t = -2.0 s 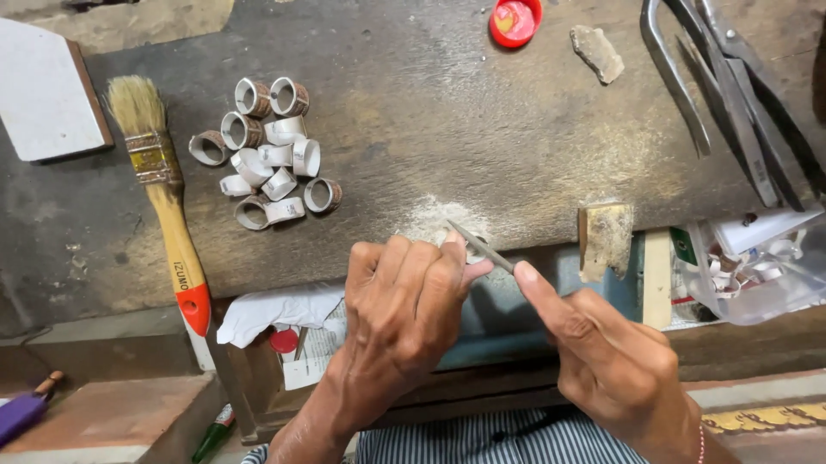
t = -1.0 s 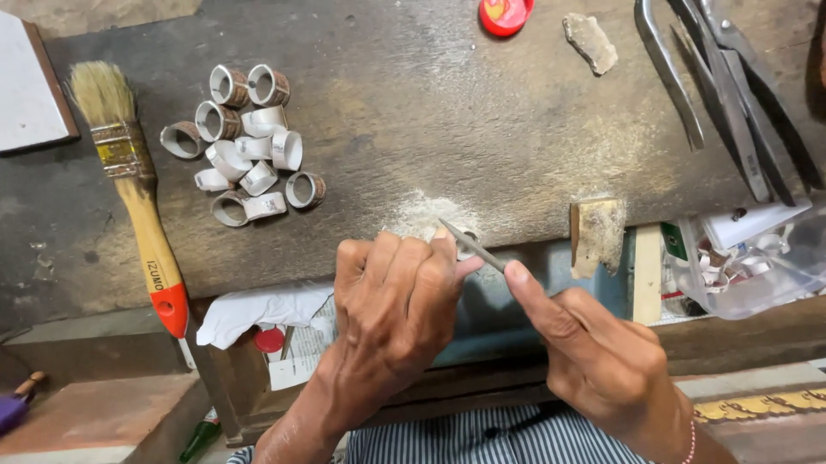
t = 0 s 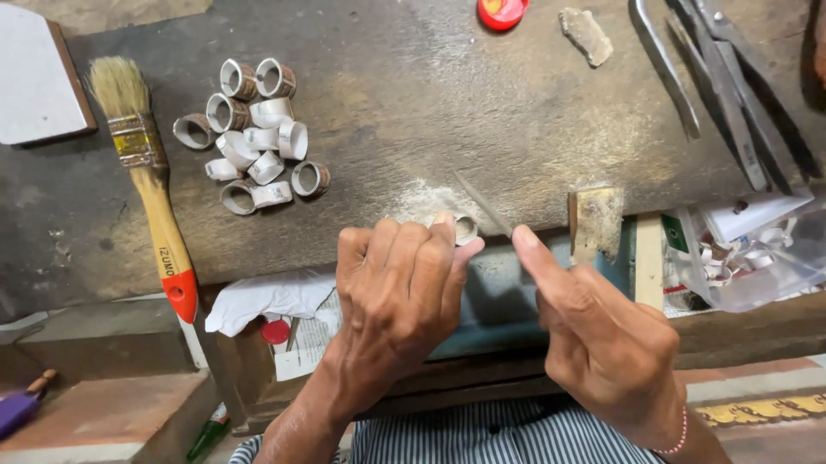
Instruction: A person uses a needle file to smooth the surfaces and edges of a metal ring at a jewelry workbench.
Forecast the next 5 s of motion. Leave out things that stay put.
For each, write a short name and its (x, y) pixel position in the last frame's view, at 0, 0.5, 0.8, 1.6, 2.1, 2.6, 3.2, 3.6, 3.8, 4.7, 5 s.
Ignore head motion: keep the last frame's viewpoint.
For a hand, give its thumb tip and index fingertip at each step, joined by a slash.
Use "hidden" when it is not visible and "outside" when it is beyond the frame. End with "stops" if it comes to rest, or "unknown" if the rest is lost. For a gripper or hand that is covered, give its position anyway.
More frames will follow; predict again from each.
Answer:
metal needle file: (488, 209) (467, 208) (445, 196) (473, 231) (469, 230) (466, 233) (462, 228) (456, 233) (455, 232) (463, 226) (472, 230)
wide silver ring: (463, 229) (459, 228) (458, 226) (437, 266) (424, 280) (403, 259) (385, 255) (387, 247) (386, 249) (382, 255) (392, 253)
left hand: (481, 241)/(451, 224) (473, 240)/(447, 225) (467, 239)/(447, 228) (442, 289)/(426, 242) (417, 319)/(433, 250) (414, 291)/(403, 236) (403, 278)/(380, 231) (403, 273)/(374, 220) (406, 276)/(378, 233) (403, 273)/(367, 233) (423, 257)/(417, 228)
right hand: (551, 280)/(528, 241) (534, 277)/(508, 237) (517, 261)/(485, 221) (519, 281)/(512, 238) (516, 278)/(507, 239) (512, 280)/(504, 243) (516, 279)/(489, 253) (502, 280)/(481, 253) (502, 278)/(480, 253) (510, 277)/(487, 250) (530, 275)/(496, 249)

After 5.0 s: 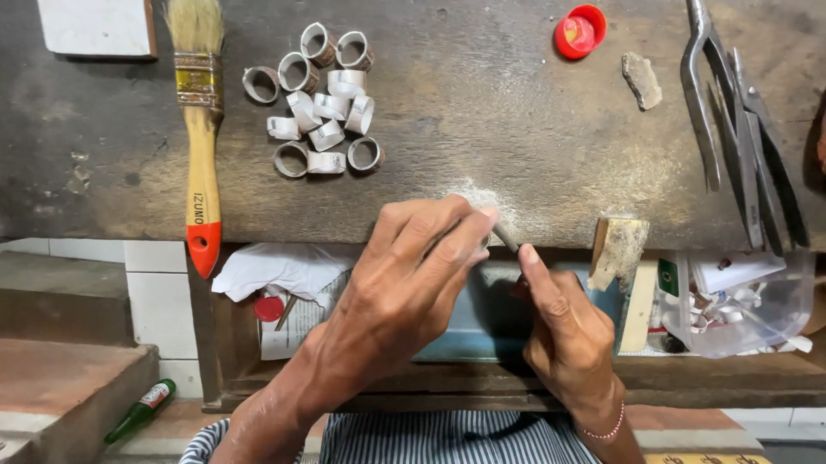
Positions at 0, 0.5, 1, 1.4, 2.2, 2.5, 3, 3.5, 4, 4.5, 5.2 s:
metal needle file: (507, 237) (512, 257) (504, 261) (497, 250) (488, 246) (487, 247) (482, 233) (490, 241) (482, 228) (482, 228) (517, 234)
left hand: (483, 247)/(488, 217) (482, 245)/(474, 226) (476, 238)/(458, 236) (462, 229)/(454, 231) (472, 244)/(459, 225) (459, 230)/(447, 235) (451, 228)/(443, 236) (449, 226)/(440, 230) (440, 219)/(443, 225) (446, 218)/(447, 223) (481, 246)/(457, 206)
right hand: (552, 290)/(532, 257) (564, 307)/(543, 282) (605, 316)/(531, 277) (579, 290)/(513, 260) (583, 291)/(516, 267) (579, 283)/(509, 258) (563, 265)/(496, 241) (588, 283)/(510, 255) (556, 264)/(493, 236) (564, 256)/(494, 232) (591, 282)/(550, 255)

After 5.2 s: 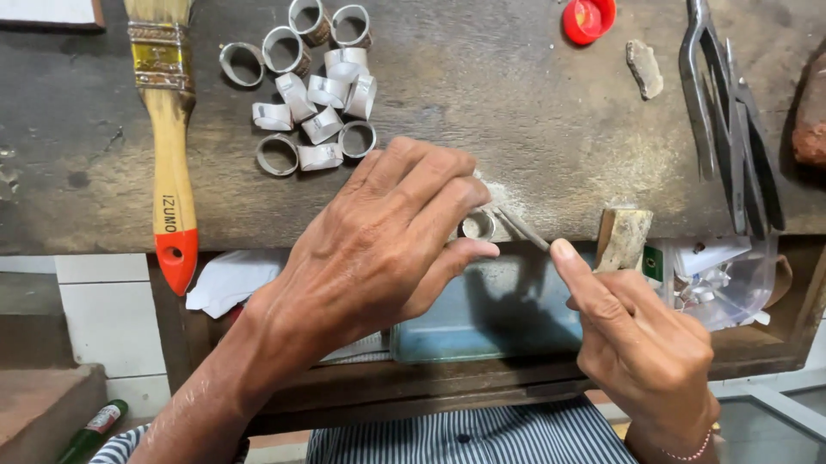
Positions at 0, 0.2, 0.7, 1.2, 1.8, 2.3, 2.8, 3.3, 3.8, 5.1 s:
metal needle file: (524, 228) (524, 226) (530, 242) (507, 262) (531, 245) (517, 246) (501, 245) (511, 246) (489, 238) (510, 247)
wide silver ring: (478, 226) (479, 251) (493, 225) (485, 242) (483, 224) (484, 228) hidden hidden hidden hidden
left hand: (498, 244)/(474, 202) (492, 237)/(480, 222) (497, 196)/(472, 206) (479, 216)/(501, 221) (496, 232)/(491, 200) (498, 231)/(480, 209) (492, 229)/(472, 223) (489, 228)/(467, 228) (465, 223)/(469, 226) (470, 214)/(473, 228)
right hand: (602, 275)/(562, 249) (606, 273)/(559, 249) (606, 280)/(567, 265) (597, 280)/(546, 270) (604, 278)/(567, 258) (592, 279)/(552, 266) (568, 275)/(523, 256) (589, 275)/(540, 265) (541, 255)/(508, 232) (584, 278)/(537, 261)

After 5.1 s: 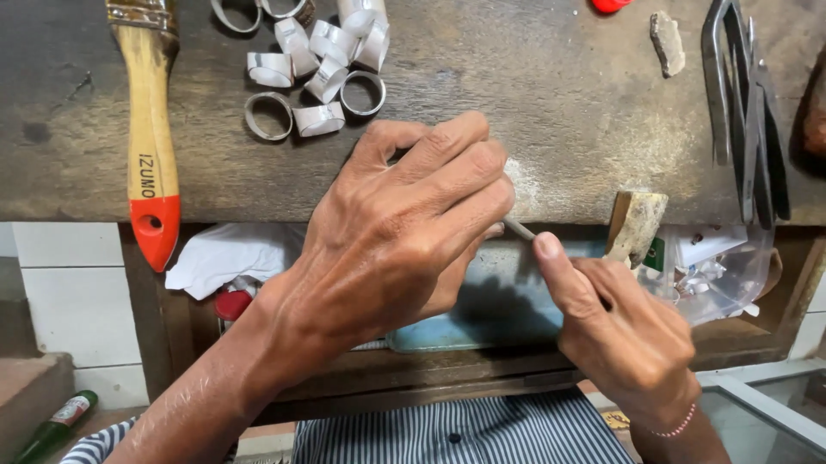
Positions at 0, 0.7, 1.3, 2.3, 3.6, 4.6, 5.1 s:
metal needle file: (519, 228) (514, 222) (514, 224) (517, 207) (568, 249) (569, 252) (573, 242)
wide silver ring: hidden hidden hidden (506, 212) (562, 267) (575, 274) (573, 271)
left hand: (485, 187)/(487, 202) (486, 185)/(486, 205) (472, 183)/(486, 207) (503, 207)/(511, 195) (590, 300)/(588, 243) (605, 313)/(590, 266) (585, 287)/(591, 247)
right hand: (596, 263)/(549, 242) (601, 251)/(537, 229) (568, 258)/(537, 231) (590, 239)/(547, 211) (574, 282)/(563, 265) (578, 283)/(561, 276) (587, 281)/(563, 275)

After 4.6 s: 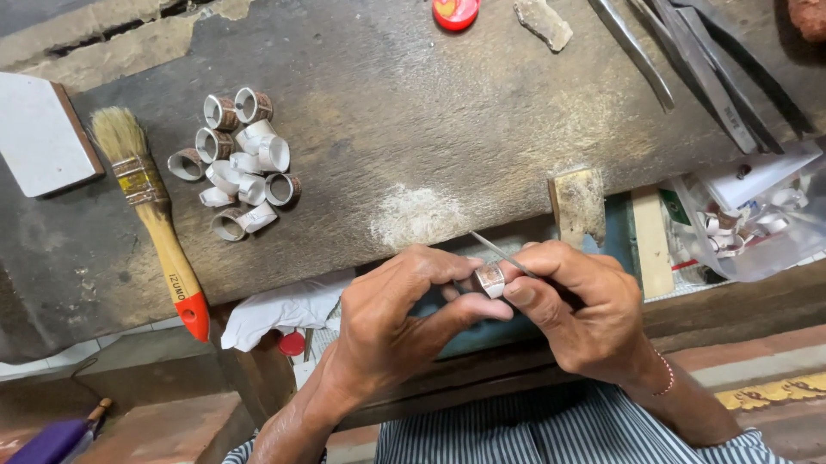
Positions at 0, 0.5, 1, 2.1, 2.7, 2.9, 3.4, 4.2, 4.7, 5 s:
metal needle file: (503, 254) (502, 245) (512, 238) (497, 239) (492, 238) (490, 238) (496, 233) (461, 211) (455, 213) (461, 221)
wide silver ring: (490, 280) (489, 278) (484, 270) (476, 276) (476, 275) (475, 276) (481, 273) (383, 226) (370, 238) (381, 233)
left hand: (503, 316)/(470, 279) (485, 295)/(478, 259) (474, 287)/(472, 253) (491, 297)/(468, 260) (487, 296)/(467, 258) (486, 298)/(468, 258) (479, 296)/(472, 257) (387, 233)/(369, 208) (382, 250)/(359, 226) (415, 261)/(360, 221)
right hand: (513, 283)/(506, 277) (516, 281)/(505, 276) (519, 274)/(507, 265) (504, 274)/(500, 268) (506, 274)/(494, 259) (505, 274)/(495, 258) (512, 269)/(501, 252) (500, 266)/(491, 221) (514, 262)/(485, 228) (531, 263)/(484, 235)

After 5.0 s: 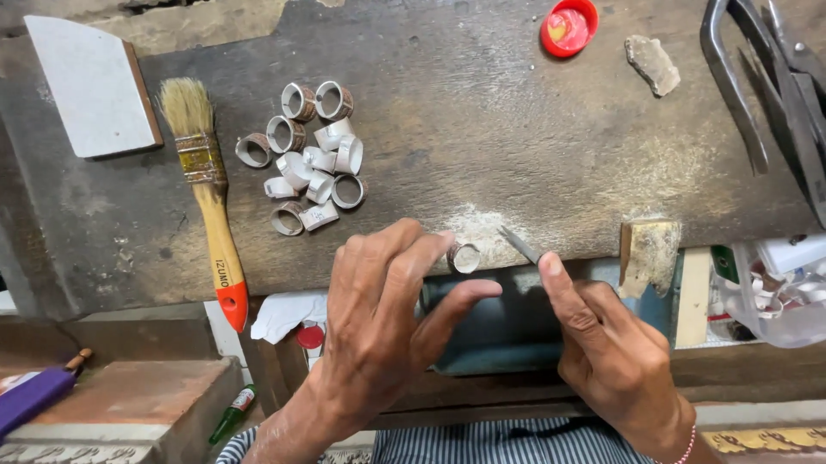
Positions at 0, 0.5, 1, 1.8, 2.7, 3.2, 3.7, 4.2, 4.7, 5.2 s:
metal needle file: (521, 246) (544, 249) (532, 248) (519, 263) (519, 254) (532, 254) (521, 257) (519, 221) (495, 231) (503, 236)
wide silver ring: (463, 256) (494, 264) (501, 261) (506, 263) (515, 258) (519, 256) (517, 255) (512, 253) (508, 253) (510, 259)
left hand: (493, 291)/(444, 242) (511, 284)/(478, 254) (512, 280)/(486, 251) (519, 280)/(493, 254) (535, 280)/(501, 249) (531, 272)/(506, 251) (528, 271)/(506, 252) (524, 271)/(498, 260) (516, 271)/(495, 265) (526, 277)/(496, 253)
right hand: (587, 300)/(548, 266) (584, 309)/(578, 276) (591, 306)/(567, 271) (586, 316)/(555, 285) (597, 307)/(558, 275) (597, 317)/(575, 279) (613, 316)/(558, 279) (598, 286)/(556, 247) (594, 279)/(536, 250) (575, 306)/(534, 266)

